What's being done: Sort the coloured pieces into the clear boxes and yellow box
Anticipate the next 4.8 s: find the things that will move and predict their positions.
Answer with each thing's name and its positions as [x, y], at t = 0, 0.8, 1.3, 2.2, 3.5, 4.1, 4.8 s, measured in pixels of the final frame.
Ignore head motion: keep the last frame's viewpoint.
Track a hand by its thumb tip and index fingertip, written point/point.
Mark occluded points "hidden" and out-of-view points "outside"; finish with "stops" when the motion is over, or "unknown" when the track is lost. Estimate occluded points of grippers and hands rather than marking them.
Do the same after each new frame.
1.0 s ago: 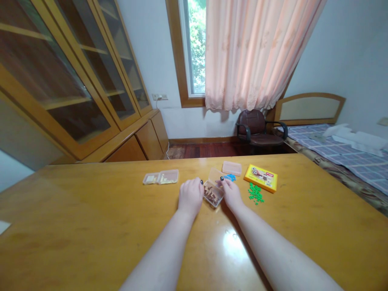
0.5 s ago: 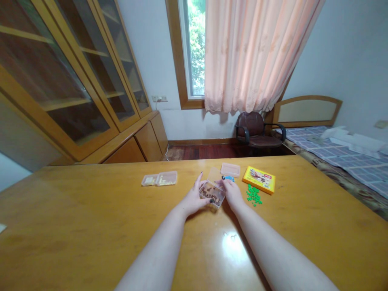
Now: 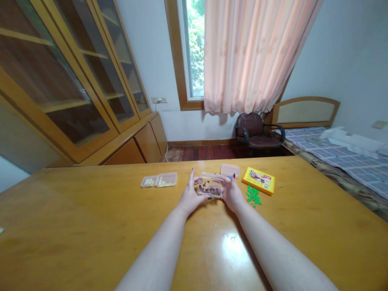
clear box of brown pieces: [210, 188] [210, 187] [208, 187] [193, 182] [184, 178] stops
clear hinged box for blue pieces: [230, 171] [230, 171] [230, 171] [230, 171] [227, 187] [227, 191] [231, 190]
bunch of small blue pieces: [229, 179] [229, 179] [229, 179] [229, 179] [219, 197] [224, 204] [224, 204]
left hand: [208, 196]/[192, 170] [202, 185]/[204, 187] [202, 185]/[204, 185] [201, 191]/[196, 180] [198, 188]/[194, 178] [220, 194]/[219, 180] [212, 198]/[215, 189]
right hand: [230, 175]/[217, 176] [217, 183]/[215, 179] [215, 186]/[213, 185] [216, 184]/[216, 184] [225, 196]/[224, 190] [234, 192]/[239, 181] [232, 196]/[238, 185]

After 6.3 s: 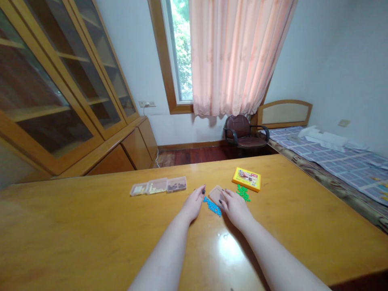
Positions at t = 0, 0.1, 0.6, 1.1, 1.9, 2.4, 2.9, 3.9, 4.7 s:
clear hinged box for blue pieces: [219, 197] [222, 198] [219, 203] [224, 209] [220, 204] [216, 188] [207, 186] stops
left hand: [203, 194]/[205, 186] [203, 194]/[205, 186] [203, 193]/[205, 186] [203, 193]/[205, 187] [203, 193]/[205, 187] [202, 191]/[204, 185] [199, 187]/[195, 178] [203, 189]/[200, 181] [200, 187]/[199, 182]
right hand: [223, 201]/[221, 193] [226, 204]/[225, 199] [217, 211]/[224, 200] [226, 220]/[222, 198] [219, 207]/[220, 194] [213, 191]/[215, 188] [208, 191]/[204, 181] [207, 191]/[202, 185] [205, 190]/[207, 179]

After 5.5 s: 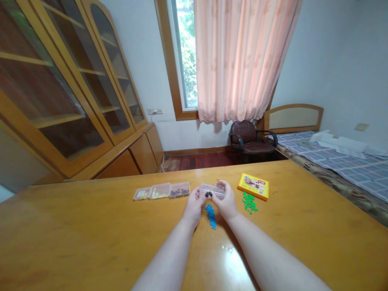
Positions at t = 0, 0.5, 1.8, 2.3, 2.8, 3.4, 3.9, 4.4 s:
clear hinged box for blue pieces: [212, 192] [212, 192] [216, 192] [215, 192] [217, 192] [219, 191] [218, 192] [214, 199]
left hand: [208, 194]/[205, 186] [206, 194]/[202, 185] [207, 203]/[206, 200] [210, 209]/[209, 206] [206, 204]/[207, 205] [205, 204]/[207, 202] [205, 204]/[206, 205] [203, 195]/[207, 192]
right hand: [212, 194]/[218, 182] [219, 184]/[215, 184] [229, 181]/[223, 181] [228, 181]/[222, 182] [230, 181]/[224, 182] [230, 181]/[225, 182] [228, 182]/[224, 182] [222, 182]/[217, 186]

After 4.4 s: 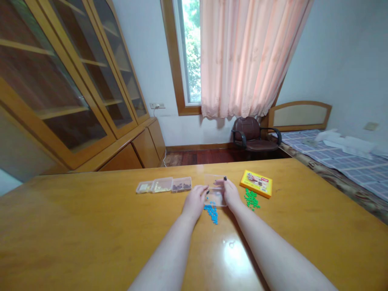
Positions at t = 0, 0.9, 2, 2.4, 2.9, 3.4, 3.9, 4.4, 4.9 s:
clear hinged box for blue pieces: [215, 195] [221, 189] [216, 188] [220, 185] [217, 187] [213, 191] [214, 190] [218, 186] [218, 186]
left hand: [205, 191]/[208, 188] [209, 202]/[209, 202] [209, 195]/[208, 183] [206, 199]/[200, 200] [208, 200]/[205, 205] [203, 190]/[203, 194] [205, 191]/[205, 187] [214, 205]/[215, 204] [212, 203]/[212, 203]
right hand: [224, 179]/[219, 182] [233, 177]/[227, 179] [224, 178]/[219, 180] [229, 176]/[225, 178] [226, 177]/[222, 179] [220, 180]/[215, 183] [221, 179]/[217, 181] [228, 177]/[223, 179] [227, 177]/[222, 179]

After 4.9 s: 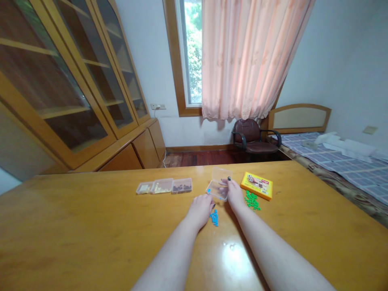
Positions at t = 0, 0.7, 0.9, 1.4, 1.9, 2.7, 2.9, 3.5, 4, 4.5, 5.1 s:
clear hinged box for blue pieces: [218, 188] [213, 199] [213, 198] [214, 197] [220, 188] [216, 191] [216, 191] [220, 189] stops
left hand: [213, 204]/[213, 204] [204, 192]/[205, 192] [206, 193]/[207, 193] [208, 194]/[209, 192] [209, 200]/[210, 199] [207, 193]/[209, 193] [204, 192]/[207, 189] [202, 204]/[206, 203] [204, 204]/[204, 205] [208, 208]/[207, 207] [207, 206]/[206, 206]
right hand: [228, 179]/[223, 180] [216, 185]/[211, 189] [216, 185]/[212, 189] [218, 183]/[214, 187] [229, 178]/[225, 180] [224, 179]/[219, 182] [224, 180]/[219, 182] [228, 178]/[224, 180] stops

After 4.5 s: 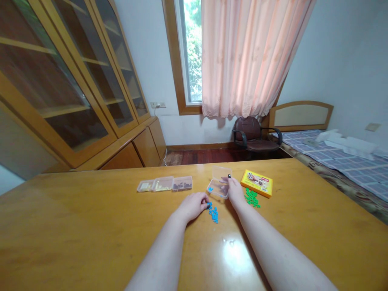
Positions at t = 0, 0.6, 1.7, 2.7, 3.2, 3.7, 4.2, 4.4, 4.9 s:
left hand: [208, 206]/[208, 204] [207, 203]/[206, 203] [211, 202]/[208, 200] [207, 194]/[209, 193] [207, 196]/[206, 193] [207, 200]/[206, 200] [205, 202]/[206, 197] [205, 202]/[206, 200] [206, 196]/[205, 199]

